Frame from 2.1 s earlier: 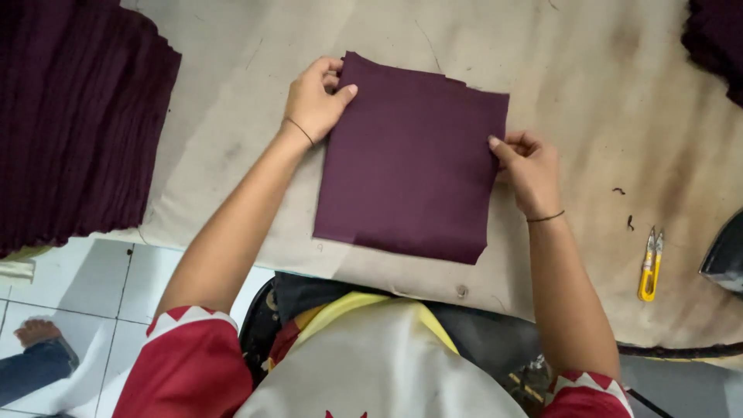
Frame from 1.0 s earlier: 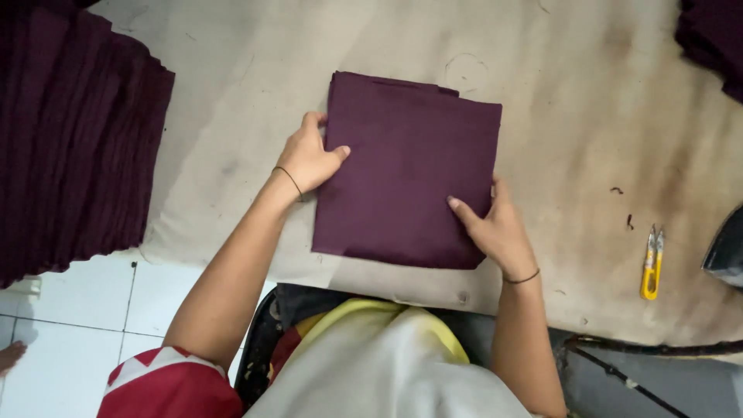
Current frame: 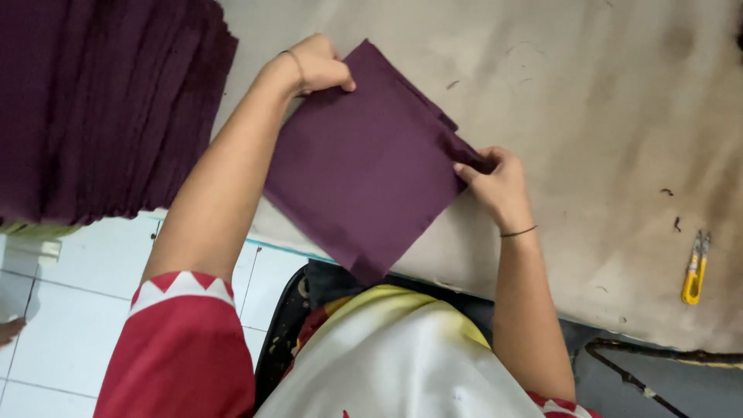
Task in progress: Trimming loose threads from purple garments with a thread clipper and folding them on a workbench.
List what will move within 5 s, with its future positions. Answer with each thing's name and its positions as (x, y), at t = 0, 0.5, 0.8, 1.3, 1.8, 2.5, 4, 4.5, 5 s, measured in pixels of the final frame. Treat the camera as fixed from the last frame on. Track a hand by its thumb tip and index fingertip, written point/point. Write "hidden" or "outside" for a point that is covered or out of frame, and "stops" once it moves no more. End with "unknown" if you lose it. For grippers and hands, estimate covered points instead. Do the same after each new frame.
square folded purple garment: (369, 163) (386, 144) (386, 144) (386, 144) (386, 144) (386, 144) outside outside outside
left hand: (354, 87)/(341, 86) (390, 135)/(394, 91) (328, 159)/(329, 117) (340, 165)/(323, 119) (339, 169)/(323, 116) (341, 129)/(320, 82) outside (2, 174)/outside outside
right hand: (459, 166)/(469, 164) (399, 131)/(413, 89) (383, 136)/(395, 98) (325, 117)/(318, 78) (341, 173)/(343, 121) (489, 172)/(507, 163) unknown

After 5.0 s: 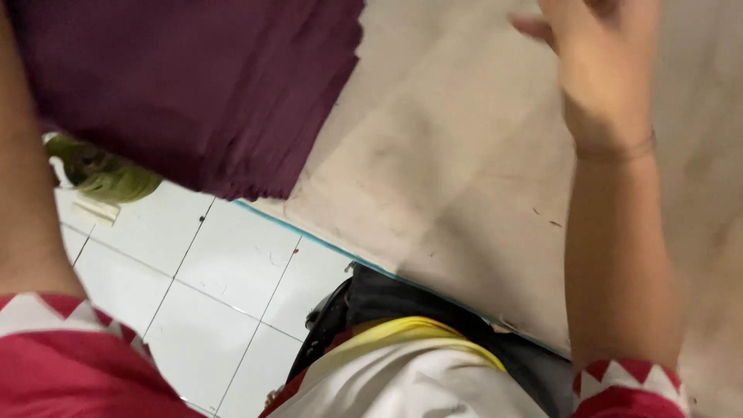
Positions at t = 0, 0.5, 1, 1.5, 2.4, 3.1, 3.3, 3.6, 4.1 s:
yellow thread clipper: outside outside outside outside outside (671, 337) (642, 329) (593, 322) (599, 337)
purple garment with elastic band: hidden outside outside outside outside outside outside (686, 250) (675, 256)
left hand: (130, 259)/(113, 243) (465, 208)/(466, 191) (477, 200)/(478, 181) (475, 198)/(473, 181) (547, 215)/(560, 192) (612, 229)/(594, 194) (576, 230)/(578, 205) (517, 214)/(516, 179) (534, 263)/(554, 253)
right hand: outside (729, 340)/outside outside outside outside (599, 293)/(593, 302) (568, 285)/(565, 291) (523, 292)/(526, 292) (520, 313)/(524, 316)

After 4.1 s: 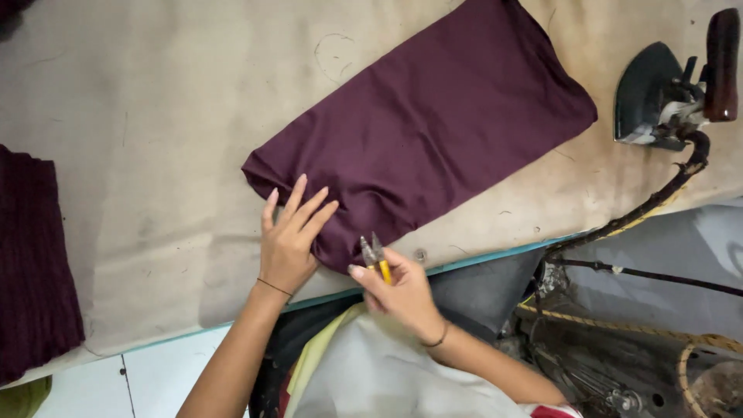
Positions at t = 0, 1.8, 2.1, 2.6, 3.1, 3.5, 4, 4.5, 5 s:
yellow thread clipper: (378, 265) (457, 143) (448, 157) (444, 154) (446, 170) (421, 179) (386, 133) (610, 137) (402, 151)
purple garment with elastic band: (427, 137) (333, 83) (324, 94) (334, 101) (310, 115) (315, 122) (316, 132) (390, 117) (383, 117)
left hand: (331, 225)/(340, 205) (263, 14)/(233, 22) (298, 185)/(279, 182) (294, 164)/(276, 166) (213, 189)/(200, 191) (268, 201)/(256, 199) (279, 160)/(292, 156) (300, 195)/(303, 183) (352, 186)/(347, 156)
right hand: (355, 271)/(362, 270) (429, 141)/(444, 164) (424, 158)/(441, 172) (420, 156)/(436, 166) (423, 164)/(437, 174) (399, 178)/(402, 174) (359, 142)/(385, 157) (588, 122)/(589, 129) (389, 152)/(392, 132)

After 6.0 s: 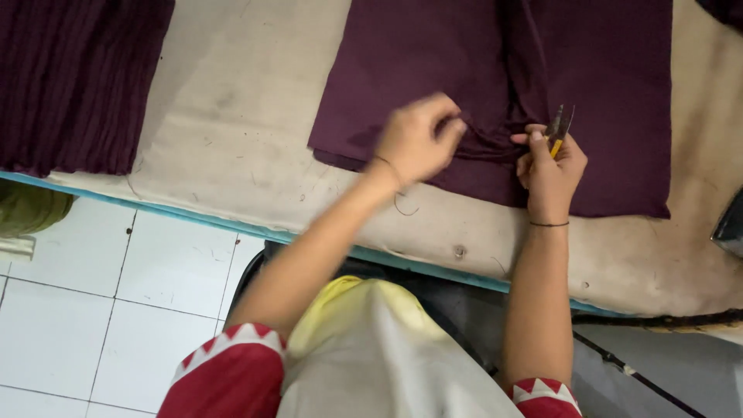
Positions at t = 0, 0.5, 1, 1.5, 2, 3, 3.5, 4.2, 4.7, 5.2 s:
yellow thread clipper: (557, 137) (555, 138) (557, 132) (426, 154) (378, 151) (475, 144) (481, 148) (407, 95) (354, 98) (348, 93)
purple garment with elastic band: (499, 93) (431, 78) (425, 86) (405, 91) (405, 91) (420, 80) (413, 86) (401, 88) (400, 83) (410, 83)
left hand: (463, 124)/(460, 115) (212, 27)/(207, 27) (337, 140)/(337, 139) (328, 158)/(331, 162) (330, 171)/(335, 178) (358, 102)/(369, 94) (285, 94)/(287, 77) (321, 96)/(318, 93) (306, 82)/(312, 79) (314, 86)/(317, 83)
right hand: (534, 132)/(527, 129) (534, 128)/(528, 131) (534, 127)/(528, 128) (415, 152)/(426, 124) (378, 152)/(374, 137) (457, 138)/(474, 124) (467, 139)/(477, 131) (394, 90)/(402, 67) (343, 109)/(350, 88) (340, 99)/(346, 82)

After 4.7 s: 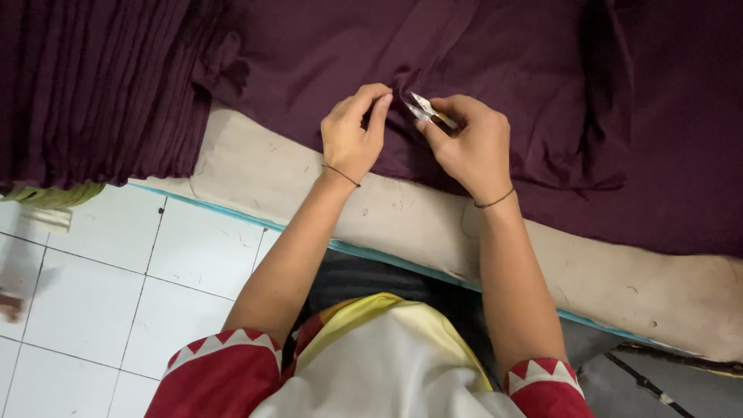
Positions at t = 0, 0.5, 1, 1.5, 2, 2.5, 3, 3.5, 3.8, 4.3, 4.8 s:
yellow thread clipper: (433, 114) (427, 107) (535, 106) (700, 183) (649, 189) (592, 165) (586, 187) (577, 179) (661, 191) (638, 229) (675, 204)
left hand: (386, 95)/(391, 92) (392, 99)/(396, 97) (351, 123)/(355, 123) (380, 137)/(395, 79) (376, 128)/(397, 96) (545, 162)/(545, 152) (552, 158)/(548, 158) (553, 157)/(548, 158) (503, 214)/(498, 215) (332, 168)/(336, 130) (387, 64)/(382, 68)
right hand: (419, 125)/(431, 103) (417, 113)/(425, 96) (522, 112)/(536, 95) (648, 163)/(676, 153) (615, 182)/(634, 190) (573, 164)/(595, 149) (572, 180)/(586, 170) (565, 175)/(575, 168) (651, 191)/(667, 178) (616, 223)/(627, 187) (651, 189)/(647, 186)

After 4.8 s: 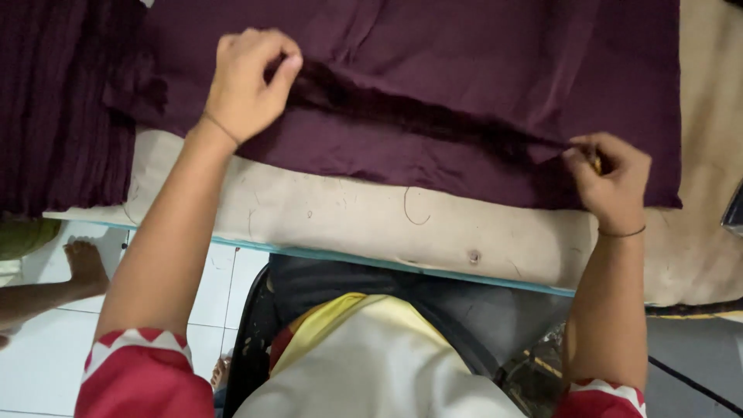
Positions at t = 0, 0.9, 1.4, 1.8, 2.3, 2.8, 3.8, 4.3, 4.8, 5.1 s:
yellow thread clipper: (596, 161) (566, 66) (533, 67) (536, 74) (526, 90) (518, 92) (572, 97) (544, 127) (544, 144) (539, 146)
purple garment with elastic band: (412, 84) (418, 69) (418, 68) (419, 68) (421, 68) (421, 68) (423, 71) (424, 77) stops
left hand: (297, 60)/(295, 66) (451, 45)/(462, 30) (483, 73)/(481, 71) (480, 87)/(477, 79) (488, 64)/(484, 70) (488, 63)/(487, 71) (521, 137)/(502, 142) (496, 128)/(498, 130) stops
right hand: (573, 151)/(569, 148) (565, 58)/(550, 48) (532, 68)/(517, 63) (535, 74)/(520, 69) (510, 90)/(516, 84) (502, 93)/(511, 88) (558, 94)/(562, 82) (534, 130)/(535, 121) (522, 154)/(532, 134) (522, 151)/(532, 135)

